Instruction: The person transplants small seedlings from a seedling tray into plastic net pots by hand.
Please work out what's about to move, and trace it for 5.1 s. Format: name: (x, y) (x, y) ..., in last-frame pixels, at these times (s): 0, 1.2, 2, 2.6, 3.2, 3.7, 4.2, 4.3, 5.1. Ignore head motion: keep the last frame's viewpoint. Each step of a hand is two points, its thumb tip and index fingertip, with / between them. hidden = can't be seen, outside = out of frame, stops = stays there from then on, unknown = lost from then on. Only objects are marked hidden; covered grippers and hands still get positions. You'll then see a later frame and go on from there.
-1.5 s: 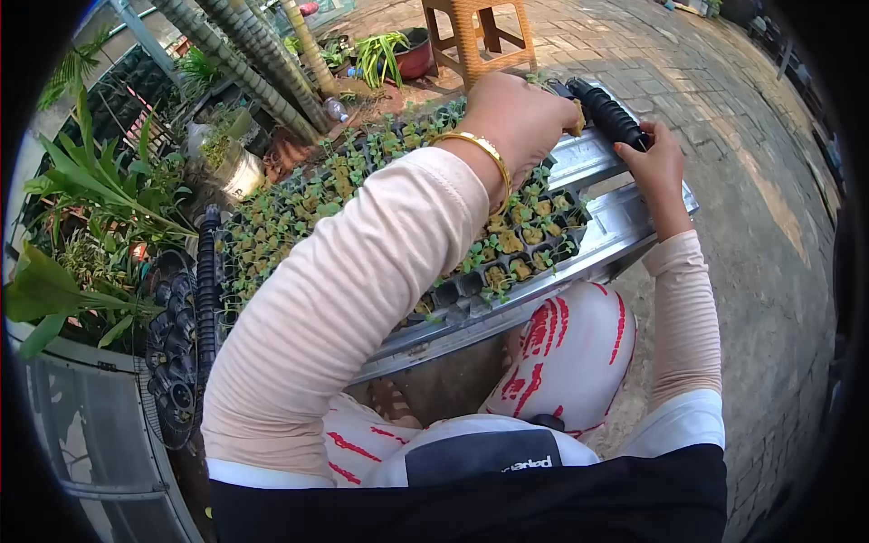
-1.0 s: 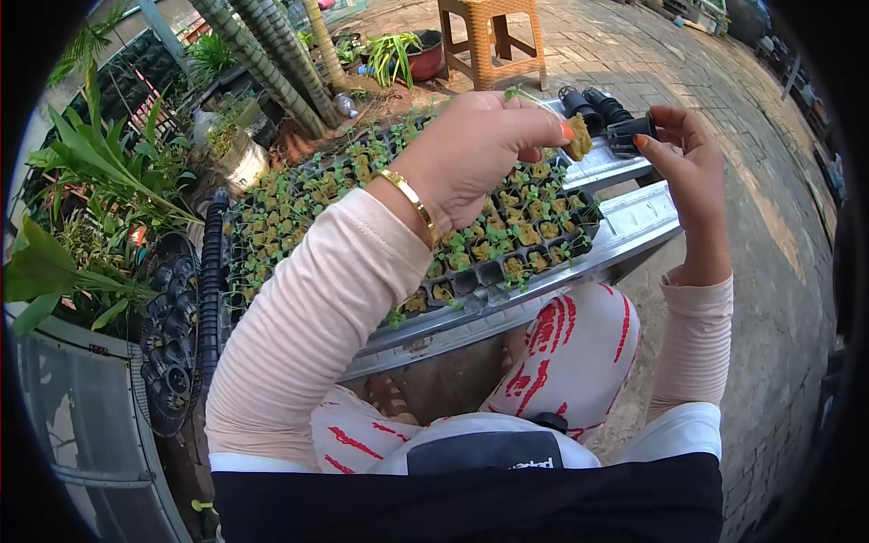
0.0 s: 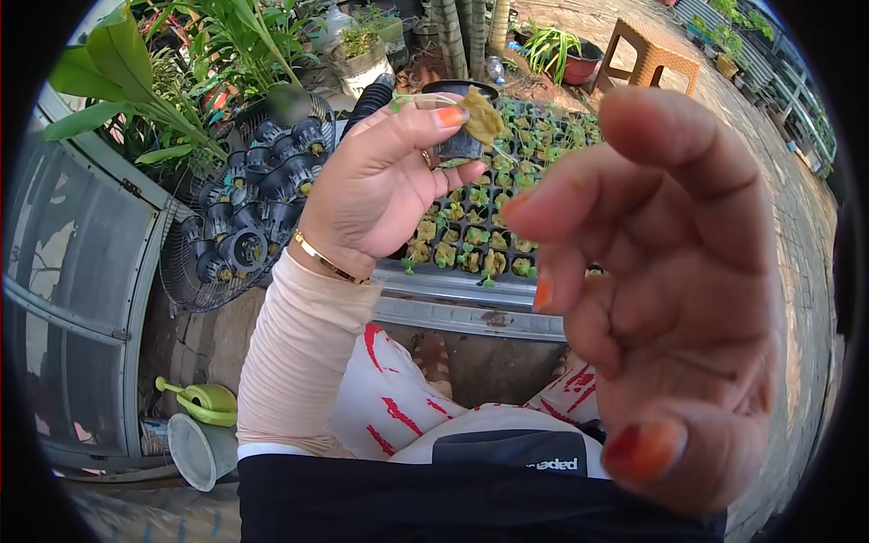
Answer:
black plastic net pot: (456, 122) (423, 120) (403, 122) (403, 133) (404, 133) (425, 122) (448, 118) (455, 111) (478, 107)
seedling in rockwool plug: (481, 117) (506, 105) (502, 143) (487, 161) (478, 161) (478, 142) (499, 143) (506, 139) (522, 141)
left hand: (441, 115)/(467, 103) (419, 133)/(433, 114) (379, 113)/(407, 108) (379, 124)/(411, 120) (397, 128)/(409, 119) (433, 121)/(430, 109) (460, 120)/(455, 105) (469, 116)/(461, 97) (501, 121)/(462, 94)
right hand: (601, 416)/(598, 88) (499, 127)/(508, 102) (505, 171)/(519, 141) (501, 187)/(509, 153) (496, 183)/(500, 149) (490, 166)/(497, 134) (507, 170)/(514, 140) (515, 159)/(524, 136) (536, 152)/(538, 144)

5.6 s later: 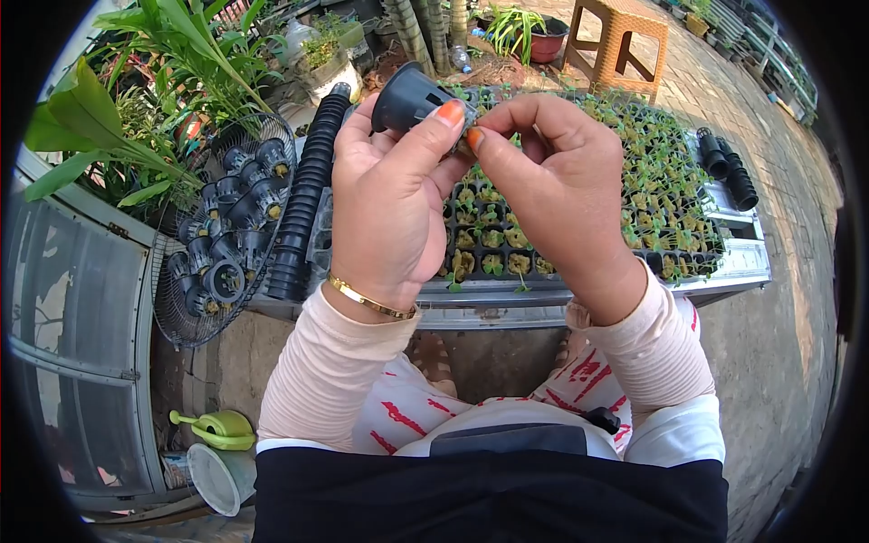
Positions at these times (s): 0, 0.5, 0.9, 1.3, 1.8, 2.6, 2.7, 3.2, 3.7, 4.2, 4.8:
black plastic net pot: (418, 103) (430, 102) (426, 94) (440, 85) (448, 84) (515, 87) (511, 88) (509, 87) (511, 90) (501, 95) (470, 83)
seedling in rockwool plug: (468, 136) (480, 133) (476, 134) (488, 130) (481, 133) (503, 145) (502, 147) (496, 150) (495, 147) (489, 148) (466, 138)
thin wooden stick: hidden hidden (560, 135) (564, 133) (584, 110) (615, 72) (614, 73) (611, 76) (613, 85) hidden hidden
left hand: (449, 115)/(410, 91) (464, 115)/(412, 93) (455, 106)/(408, 83) (473, 106)/(406, 75) (451, 95)/(456, 80) (473, 152)/(488, 129) (473, 152)/(491, 132) (447, 143)/(491, 136) (466, 141)/(485, 134) (470, 143)/(473, 126) (439, 134)/(456, 125)
right hand: (490, 142)/(492, 130) (498, 144)/(503, 130) (500, 143)/(502, 107) (502, 137)/(514, 89) (547, 108)/(536, 88) (552, 79)/(516, 41) (552, 77)/(511, 36) (553, 77)/(509, 41) (546, 87)/(514, 54) (530, 92)/(509, 60) (491, 82)/(481, 49)

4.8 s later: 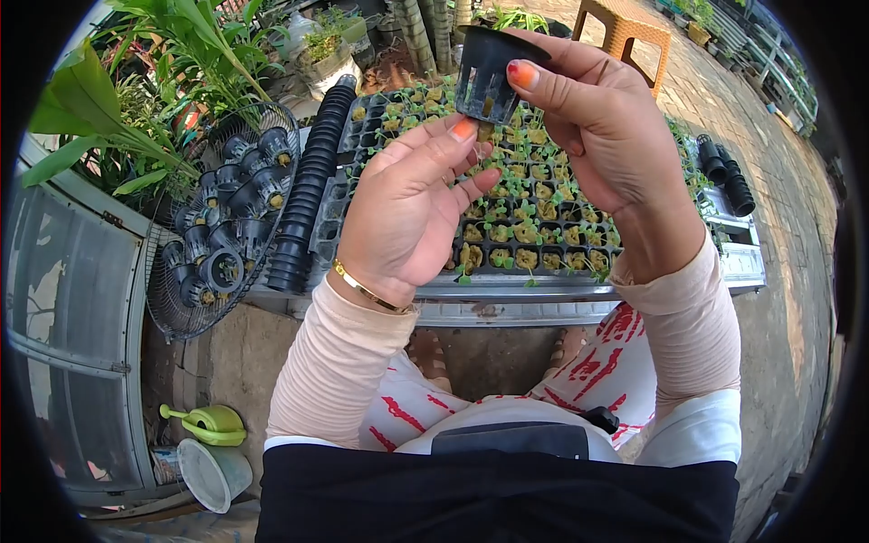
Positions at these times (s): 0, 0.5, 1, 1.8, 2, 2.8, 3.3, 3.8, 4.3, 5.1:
black plastic net pot: (492, 75) (266, 72) (165, 234) hidden hidden hidden hidden hidden hidden hidden
seedling in rockwool plug: (485, 129) (271, 117) hidden hidden hidden hidden hidden hidden hidden hidden
thin wooden stick: hidden hidden hidden (265, 50) (290, 81) (378, 195) (358, 204) (360, 206) (355, 199) (372, 197)
left hand: (457, 124)/(473, 116) (238, 129)/(262, 111) (153, 245)/(154, 224) (193, 229)/(172, 214) (269, 207)/(258, 179) (358, 225)/(355, 209) (352, 226)/(350, 208) (356, 224)/(356, 208) (359, 225)/(358, 208) (363, 228)/(360, 212)
right hand: (515, 74)/(502, 43) (254, 65)/(280, 33) (158, 235)/(177, 226) (240, 108)/(267, 100) (386, 12)/(376, 47) (391, 167)/(383, 161) (370, 176)/(364, 172) (377, 179)/(369, 176) (372, 171)/(365, 170) (380, 172)/(377, 172)

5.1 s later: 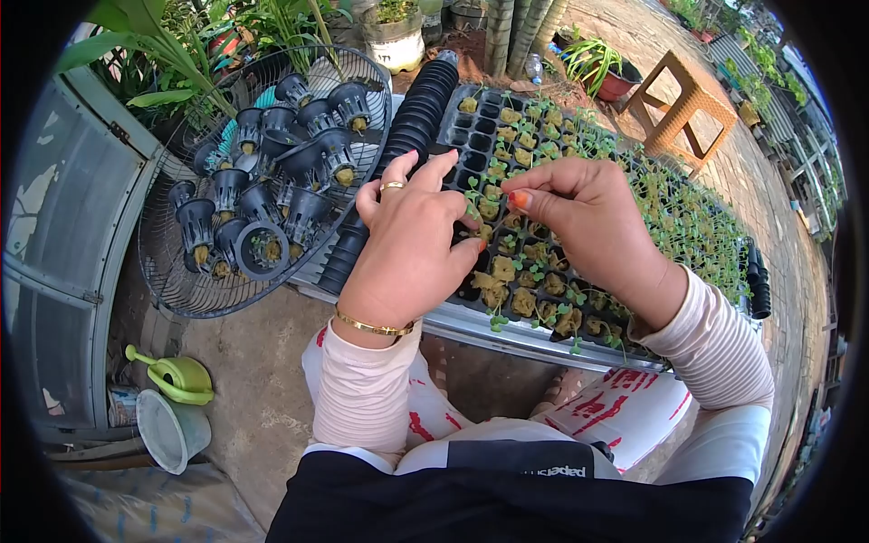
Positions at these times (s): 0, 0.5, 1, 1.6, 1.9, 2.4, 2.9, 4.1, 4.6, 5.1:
seedling in rockwool plug: (481, 232) (485, 214) (565, 217) (779, 298) (778, 308) (778, 310) (775, 296) (747, 230) (725, 254) (710, 248)
black plastic net pot: hidden hidden (761, 308) (761, 308) (763, 306) (768, 321) (778, 262) (689, 176) (653, 166) (666, 173)
thin wooden stick: (498, 221) (513, 194) hidden hidden hidden hidden hidden hidden hidden hidden
left hand: (466, 246)/(466, 227) (459, 227)/(461, 207) (548, 227)/(542, 201) (783, 297)/(775, 284) (782, 305)/(774, 293) (782, 315)/(774, 302) (779, 295)/(775, 281) (680, 147)/(690, 169) (654, 138)/(661, 153) (671, 151)/(674, 162)
right hand: (520, 198)/(511, 194) (540, 174)/(531, 169) (648, 193)/(627, 166) (780, 303)/(789, 302) (754, 299)/(767, 303) (762, 322)/(774, 315) (790, 264)/(776, 246) (762, 249)/(745, 210) (724, 270)/(728, 232) (709, 261)/(716, 230)

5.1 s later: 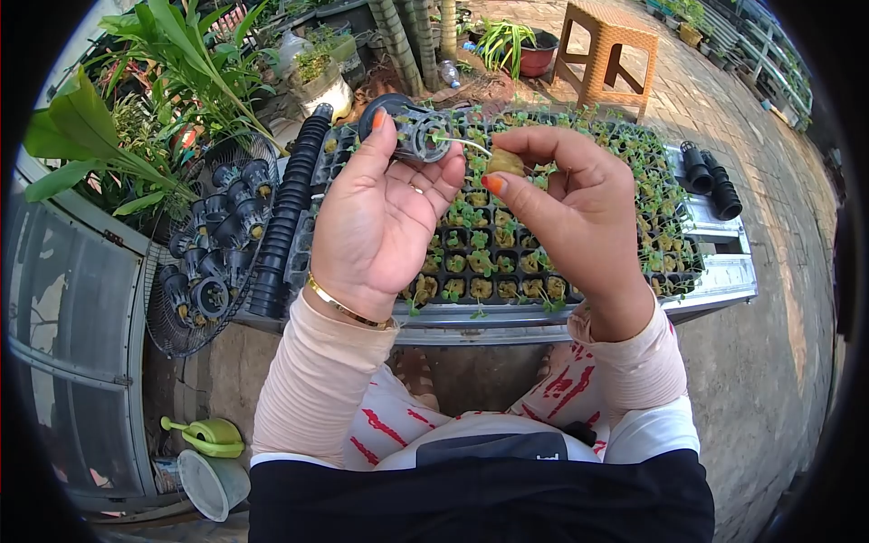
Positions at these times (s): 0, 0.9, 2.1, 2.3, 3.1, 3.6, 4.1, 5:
seedling in rockwool plug: (504, 167) (492, 147) (513, 147) (515, 151) (522, 148) (525, 157) (533, 172) (406, 193)
black plastic net pot: (407, 130) (431, 131) (458, 128) (463, 129) (470, 123) (468, 123) (483, 130) (420, 158)
left hand: (377, 115)/(413, 116) (421, 119)/(433, 124) (464, 119)/(472, 116) (471, 122)/(471, 117) (470, 108)/(482, 114) (470, 126)/(472, 108) (492, 147)/(448, 93) (435, 240)/(361, 114)
right hand: (501, 181)/(502, 145) (495, 166)/(497, 130) (529, 163)/(530, 141) (534, 162)/(535, 145) (542, 166)/(542, 146) (557, 191)/(566, 159) (560, 194)/(566, 163) (438, 173)/(450, 92)

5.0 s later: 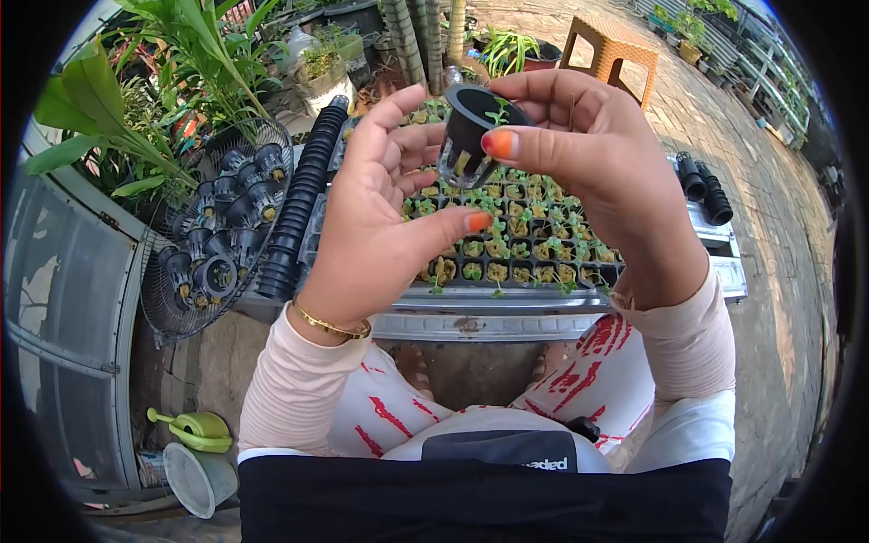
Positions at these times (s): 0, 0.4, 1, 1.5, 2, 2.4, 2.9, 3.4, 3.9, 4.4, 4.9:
seedling in rockwool plug: (460, 166) (268, 210) (184, 260) hidden hidden hidden hidden hidden hidden hidden hidden
black plastic net pot: (475, 136) (268, 167) (172, 239) (197, 253) hidden hidden hidden hidden hidden hidden hidden
black plastic net pot: (720, 213) (720, 213) (720, 213) (720, 213) (720, 213) (720, 213) (720, 211) (724, 221) (637, 130) (265, 154) (264, 172)
thin wooden stick: hidden hidden hidden hidden hidden hidden hidden hidden hidden (380, 104) (377, 174)
left hand: (481, 211)/(417, 93) (234, 221)/(254, 189) (140, 265)/(148, 244) (167, 258)/(177, 247) (301, 115)/(307, 91) (700, 140)/(681, 117) (729, 192)/(718, 181) (715, 183)/(706, 169) (612, 185)/(628, 107) (286, 173)/(267, 138) (275, 183)/(263, 152)
right hand: (498, 146)/(501, 84) (262, 130)/(291, 131) (147, 236)/(167, 227) (180, 250)/(210, 220) (369, 94)/(388, 78) (704, 140)/(706, 132) (707, 211)/(728, 209) (717, 230)/(732, 212) (635, 153)/(644, 109) (347, 35)/(359, 88) (371, 148)/(386, 157)

